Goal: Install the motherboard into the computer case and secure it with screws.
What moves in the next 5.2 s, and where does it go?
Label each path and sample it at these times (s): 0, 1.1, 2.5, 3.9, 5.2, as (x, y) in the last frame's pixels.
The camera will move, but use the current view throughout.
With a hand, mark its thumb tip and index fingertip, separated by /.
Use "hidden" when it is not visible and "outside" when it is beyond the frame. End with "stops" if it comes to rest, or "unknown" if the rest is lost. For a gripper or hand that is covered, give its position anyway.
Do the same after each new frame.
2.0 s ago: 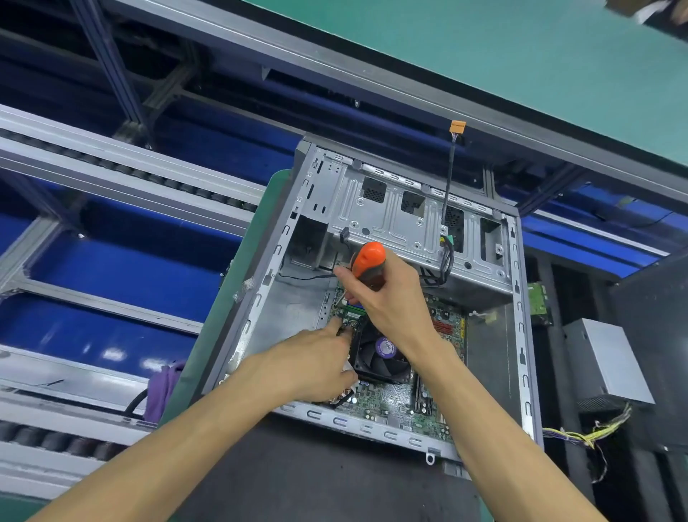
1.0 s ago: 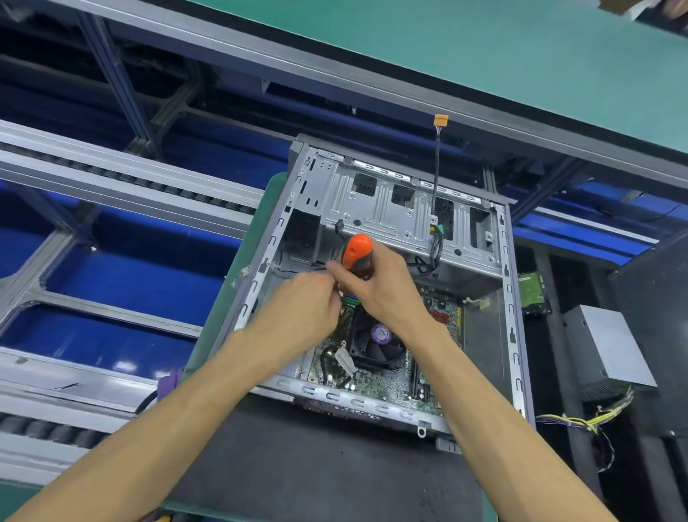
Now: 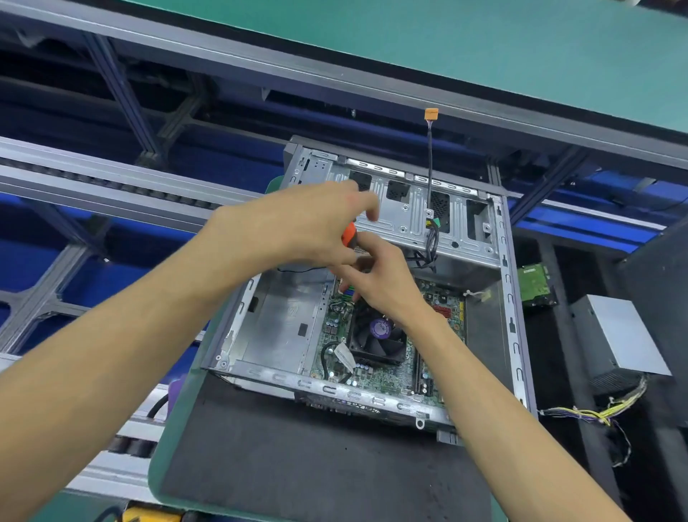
orange and black screwdriver: (348, 245) (359, 248) (352, 247) outside (684, 478)
left hand: (356, 249)/(365, 224) (369, 240)/(376, 225) (366, 232)/(342, 221) (667, 300)/(661, 293) (548, 456)/(541, 448)
right hand: (326, 257)/(334, 249) (328, 259)/(338, 252) (325, 259)/(334, 255) outside (672, 452)/(662, 460)

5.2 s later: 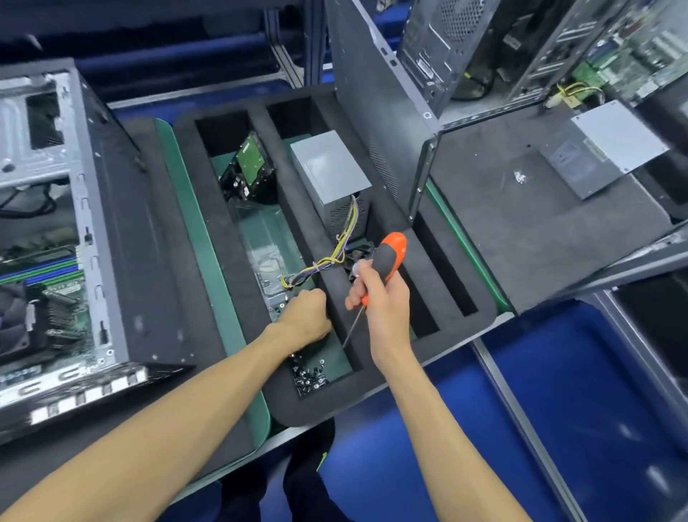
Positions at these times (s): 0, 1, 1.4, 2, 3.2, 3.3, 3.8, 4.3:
orange and black screwdriver: (375, 279) (111, 166) outside outside outside outside outside outside
left hand: (320, 318)/(317, 314) outside outside outside outside outside outside outside
right hand: (359, 263)/(359, 274) (140, 118)/(113, 141) outside outside outside outside outside outside

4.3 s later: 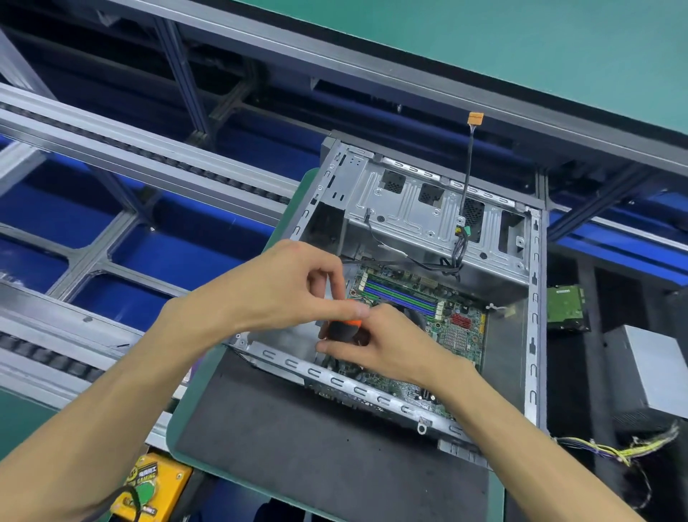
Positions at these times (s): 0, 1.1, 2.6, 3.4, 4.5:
orange and black screwdriver: (346, 328) (344, 346) (343, 348) (340, 346) (337, 350)
left hand: (371, 309)/(344, 306) (353, 341)/(336, 329) (366, 359)/(351, 328) (344, 357)/(346, 341) (331, 360)/(351, 353)
right hand: (317, 342)/(333, 340) (320, 373)/(335, 366) (318, 375)/(338, 369) (315, 372)/(348, 364) (311, 369)/(337, 361)

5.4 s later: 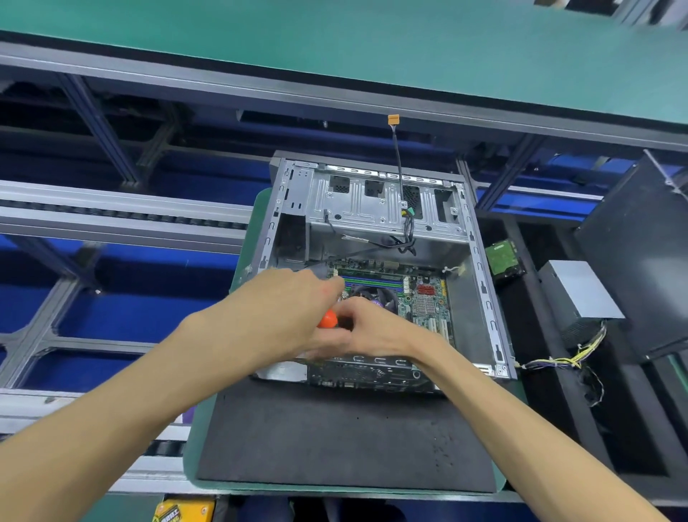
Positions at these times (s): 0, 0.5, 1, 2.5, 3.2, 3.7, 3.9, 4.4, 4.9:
orange and black screwdriver: (329, 320) (318, 322) (385, 258) (603, 400) (608, 400) (681, 381) (676, 346) (573, 270) (508, 250)
small metal screw: hidden hidden hidden hidden hidden hidden hidden (492, 265) (418, 246)
left hand: (346, 332)/(326, 309) (329, 323)/(326, 315) (422, 251)/(414, 238) (507, 412)/(506, 401) (517, 428)/(516, 426) (618, 385)/(620, 382) (620, 334)/(619, 338) (493, 262)/(488, 261) (411, 246)/(414, 243)
right hand: (309, 351)/(333, 345) (301, 354)/(330, 341) (368, 270)/(370, 280) (594, 382)/(590, 389) (601, 383)/(594, 386) outside outside (598, 247)/(594, 263) (535, 225)/(528, 240)

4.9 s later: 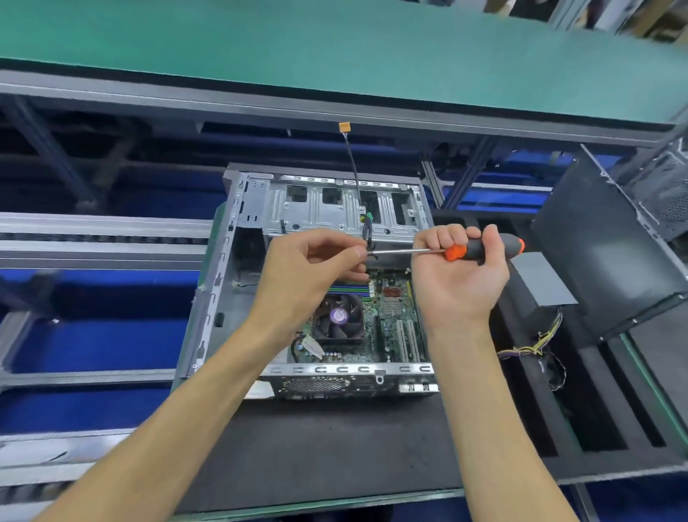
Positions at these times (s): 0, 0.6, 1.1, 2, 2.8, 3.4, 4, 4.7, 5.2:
orange and black screwdriver: (456, 251) (437, 220) (420, 216) (454, 212) (425, 305) (406, 308) (404, 313) (403, 320) (406, 330)
small metal screw: (367, 253) (347, 217) (344, 190) (373, 194) hidden hidden hidden hidden hidden
left hand: (360, 254)/(363, 250) (342, 215)/(345, 216) (340, 192)/(344, 191) (340, 185)/(356, 194) (435, 298)/(437, 286) (418, 296)/(420, 292) (417, 301)/(419, 298) (415, 315)/(421, 305) (426, 333)/(413, 316)
right hand: (479, 224)/(472, 239) (461, 202)/(442, 210) (431, 207)/(410, 208) (470, 202)/(449, 203) (398, 324)/(420, 330) (390, 331)/(408, 333) (385, 329)/(403, 338) (386, 342)/(417, 343) (399, 357)/(403, 339)

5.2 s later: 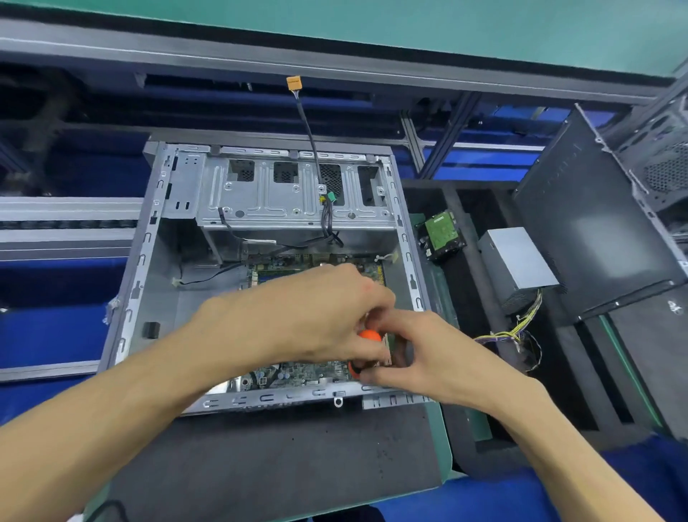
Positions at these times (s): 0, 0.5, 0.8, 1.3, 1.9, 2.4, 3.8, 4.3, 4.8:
orange and black screwdriver: (367, 347) (389, 353) (386, 353) (384, 350) (390, 353) (405, 333) (553, 380) (549, 379) (564, 362)
left hand: (389, 353)/(374, 331) (387, 363)/(404, 350) (387, 358)/(397, 346) (415, 343)/(377, 328) (410, 354)/(388, 340) (438, 297)/(409, 297) (466, 385)/(464, 381) (459, 388)/(460, 382) (523, 351)/(538, 356)
right hand: (359, 377)/(365, 354) (359, 380)/(374, 363) (358, 386)/(372, 362) (364, 384)/(374, 360) (371, 389)/(381, 370) (384, 335)/(384, 324) (564, 355)/(555, 349) (557, 354)/(550, 349) (593, 330)/(590, 340)

